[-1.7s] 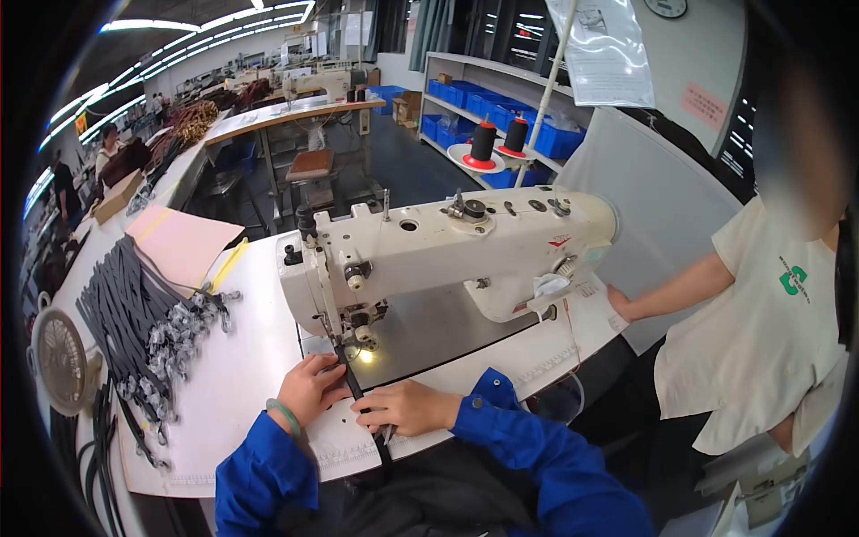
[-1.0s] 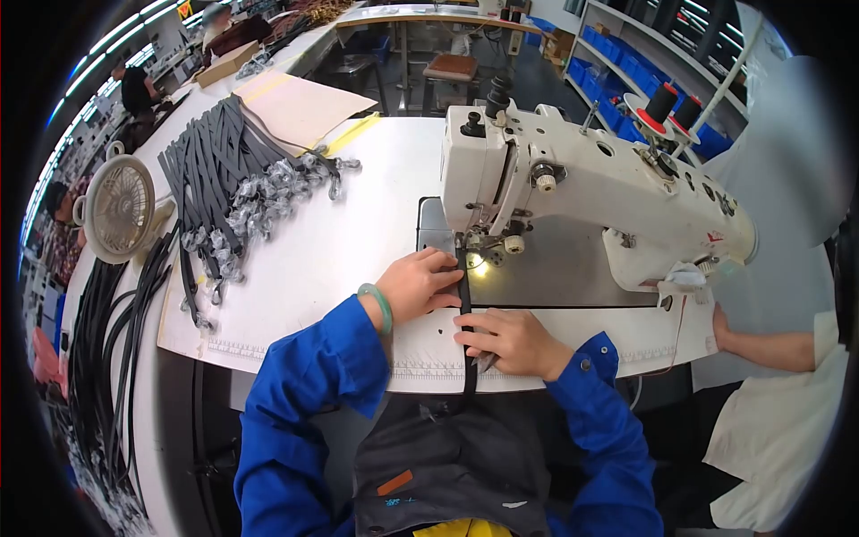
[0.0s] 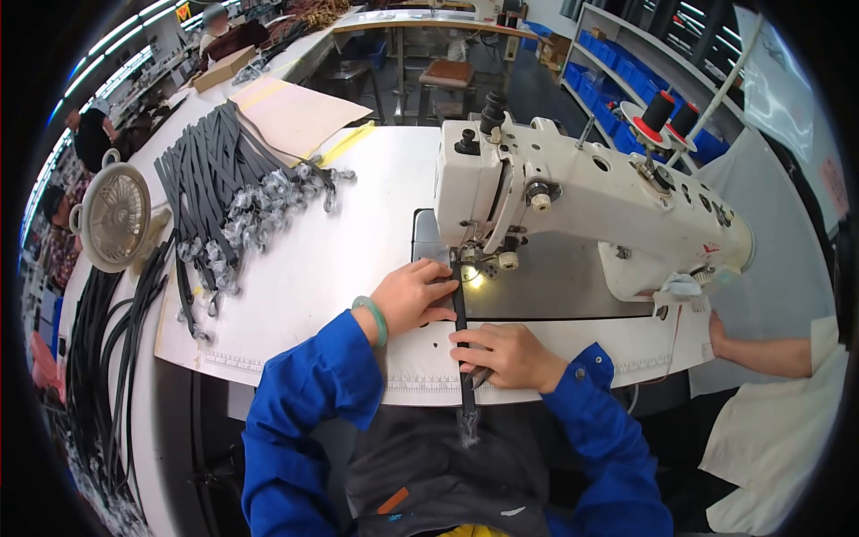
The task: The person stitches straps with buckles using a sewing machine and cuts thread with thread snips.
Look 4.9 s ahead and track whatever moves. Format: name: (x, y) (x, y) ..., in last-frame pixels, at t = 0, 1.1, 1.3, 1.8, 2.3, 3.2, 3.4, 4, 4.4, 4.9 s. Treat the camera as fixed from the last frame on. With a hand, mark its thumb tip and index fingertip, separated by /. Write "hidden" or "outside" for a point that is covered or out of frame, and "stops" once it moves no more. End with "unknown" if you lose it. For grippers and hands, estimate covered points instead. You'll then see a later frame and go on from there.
black strap with plastic-wrapped buckle: (459, 302) (458, 291) (457, 280) (456, 270) (456, 268) stops
metal thread snips: (481, 377) (485, 367) (486, 352) (485, 322) hidden hidden hidden hidden hidden hidden
left hand: (451, 317)/(453, 285) (449, 313)/(453, 288) (448, 305)/(453, 287) (447, 292)/(452, 278) (451, 295)/(458, 277) (448, 292)/(457, 275) stops
right hand: (468, 366)/(462, 354) (486, 353)/(463, 342) (490, 340)/(466, 328) (487, 313)/(468, 296) (760, 252)/(762, 240) (758, 244)/(755, 244) (753, 246)/(747, 249) (755, 245)/(748, 250) (757, 253)/(752, 253) (752, 253)/(744, 258)

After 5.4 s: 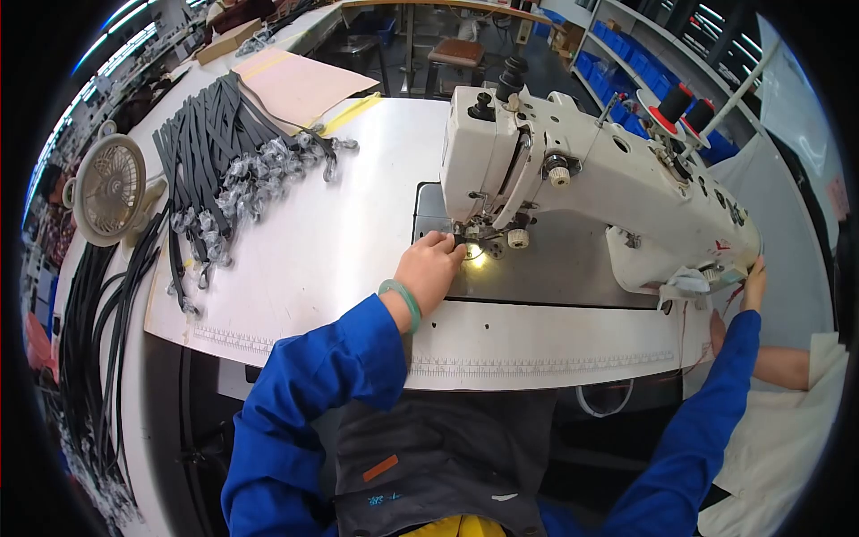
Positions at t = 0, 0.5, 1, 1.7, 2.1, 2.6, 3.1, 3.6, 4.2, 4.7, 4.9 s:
black strap with plastic-wrapped buckle: (459, 238) (459, 239) (457, 236) (456, 239) (460, 238) (457, 235) (423, 140) (428, 200) (428, 200) (428, 200) hidden
black strap with plastic-wrapped buckle: (275, 118) (275, 118) (275, 118) (275, 118) (275, 118) (275, 118) (275, 118) (264, 113) (323, 271) (426, 360) (423, 364)
metal thread snips: hidden hidden hidden hidden hidden hidden hidden hidden (463, 386) (577, 448) (634, 473)
left hand: (449, 263)/(460, 247) (450, 264)/(459, 250) (449, 260)/(459, 247) (448, 266)/(456, 252) (449, 263)/(458, 248) (449, 265)/(458, 246) (419, 208)/(414, 199) (328, 171)/(332, 160) (409, 424)/(434, 407) (394, 253)/(393, 218) (392, 306)/(405, 259)
right hand: (760, 254)/(750, 260) (763, 256)/(758, 254) (760, 250)/(752, 256) (756, 259)/(748, 260) (763, 255)/(755, 257) (757, 277)/(748, 268) (762, 241)/(755, 246) (756, 275)/(758, 267) (447, 380)/(395, 374) (435, 443)/(433, 448) (431, 437)/(429, 447)

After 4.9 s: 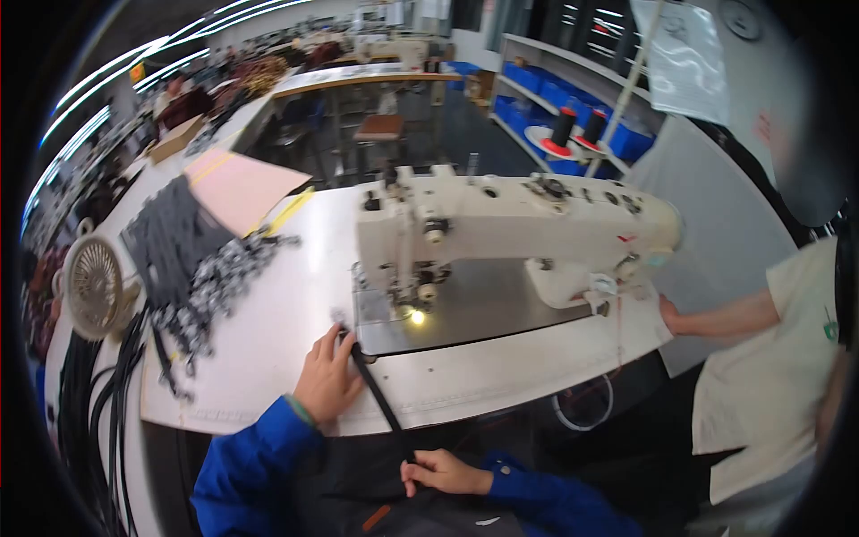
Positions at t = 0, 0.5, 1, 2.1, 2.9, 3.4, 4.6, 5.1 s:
black strap with plastic-wrapped buckle: (388, 413) (356, 413) (383, 408) (383, 403) (403, 401) stops
metal thread snips: (551, 443) (712, 440) (603, 490) hidden hidden hidden hidden hidden
left hand: (348, 368)/(349, 328) (372, 332)/(374, 303) (365, 330)/(373, 317) (366, 335)/(376, 322) (384, 335)/(397, 313) stops
right hand: (402, 468)/(405, 479) (630, 503)/(616, 517) unknown

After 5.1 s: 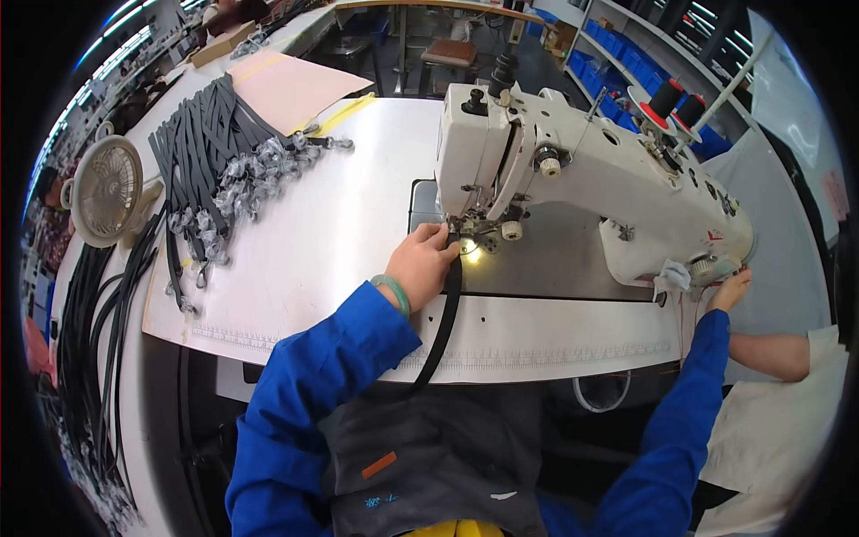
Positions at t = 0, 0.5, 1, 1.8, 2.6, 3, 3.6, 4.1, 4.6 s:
left hand: (438, 262)/(457, 242) (440, 270)/(456, 249) (439, 267)/(455, 251) (438, 263)/(455, 245) (440, 261)/(454, 245) (439, 258)/(455, 242) (440, 254)/(455, 240) (440, 278)/(456, 262) (442, 281)/(451, 272)
right hand: (749, 269)/(742, 263) (755, 229)/(751, 237) (754, 236)/(747, 245) (739, 267)/(734, 261) (756, 240)/(752, 241) (754, 234)/(752, 238) (756, 227)/(756, 227) (753, 271)/(749, 268) (536, 316)/(535, 309)

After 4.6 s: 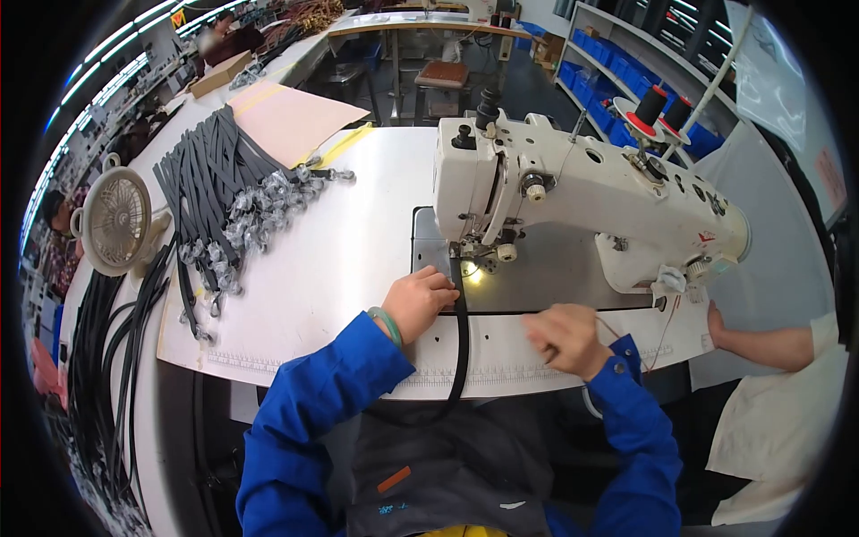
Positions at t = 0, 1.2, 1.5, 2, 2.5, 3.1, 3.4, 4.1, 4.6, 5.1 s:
black strap with plastic-wrapped buckle: hidden hidden (404, 164) (394, 187) (389, 180) (201, 160) (128, 339) hidden hidden hidden
black strap with plastic-wrapped buckle: (460, 369) (464, 373) (464, 373) (464, 373) (470, 381) (466, 378) (464, 387) (461, 400) (486, 402) (470, 372)
metal thread snips: (550, 354) (500, 311) (499, 300) (423, 259) (484, 362) (480, 357) (478, 359) (475, 453) (484, 425) (472, 369)
left hand: (446, 303)/(454, 294) (443, 176)/(447, 160) (398, 248)/(401, 239) (408, 292)/(410, 276) (406, 293)/(408, 272) (108, 270)/(109, 254) (89, 471)/(83, 445) (344, 377)/(351, 367) (440, 470)/(445, 450) unknown
right hand: (535, 330)/(533, 324) (488, 313)/(482, 299) (481, 303)/(489, 289) (438, 273)/(443, 264) (468, 351)/(457, 337) (464, 346)/(457, 336) (462, 344)/(456, 338) (468, 432)/(469, 429) (485, 409)/(490, 401) unknown

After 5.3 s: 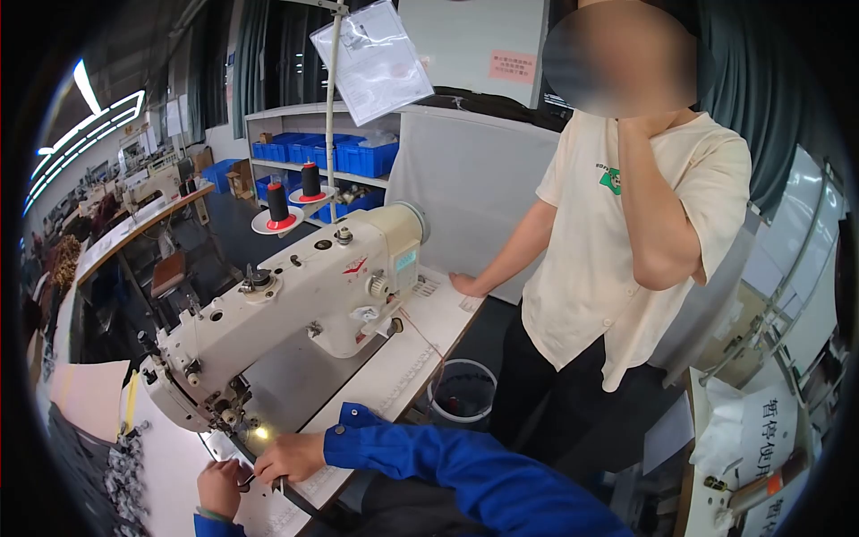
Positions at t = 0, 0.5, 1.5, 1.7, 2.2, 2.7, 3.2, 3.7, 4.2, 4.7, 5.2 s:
black strap with plastic-wrapped buckle: (289, 494) (265, 472) (264, 478) (254, 483) (244, 468) (246, 460) (237, 460) (234, 451) (233, 450) (228, 451) (227, 446)
left hand: (237, 479)/(240, 471) (254, 475)/(238, 452) (253, 472)/(237, 449) (252, 472)/(236, 452) (254, 473)/(237, 453) (253, 470)/(236, 448) (253, 470)/(237, 449) (255, 471)/(236, 448) (255, 472)/(235, 446) (256, 474)/(236, 447) (244, 463)/(239, 453)
right hand: (278, 484)/(272, 482) (284, 483)/(279, 484) (281, 479)/(269, 482) (273, 484)/(262, 486) (273, 483)/(263, 481) (278, 482)/(270, 479) (273, 481)/(265, 480) (277, 481)/(270, 480) (280, 479)/(269, 480) (279, 474)/(265, 476) (270, 465)/(259, 462)

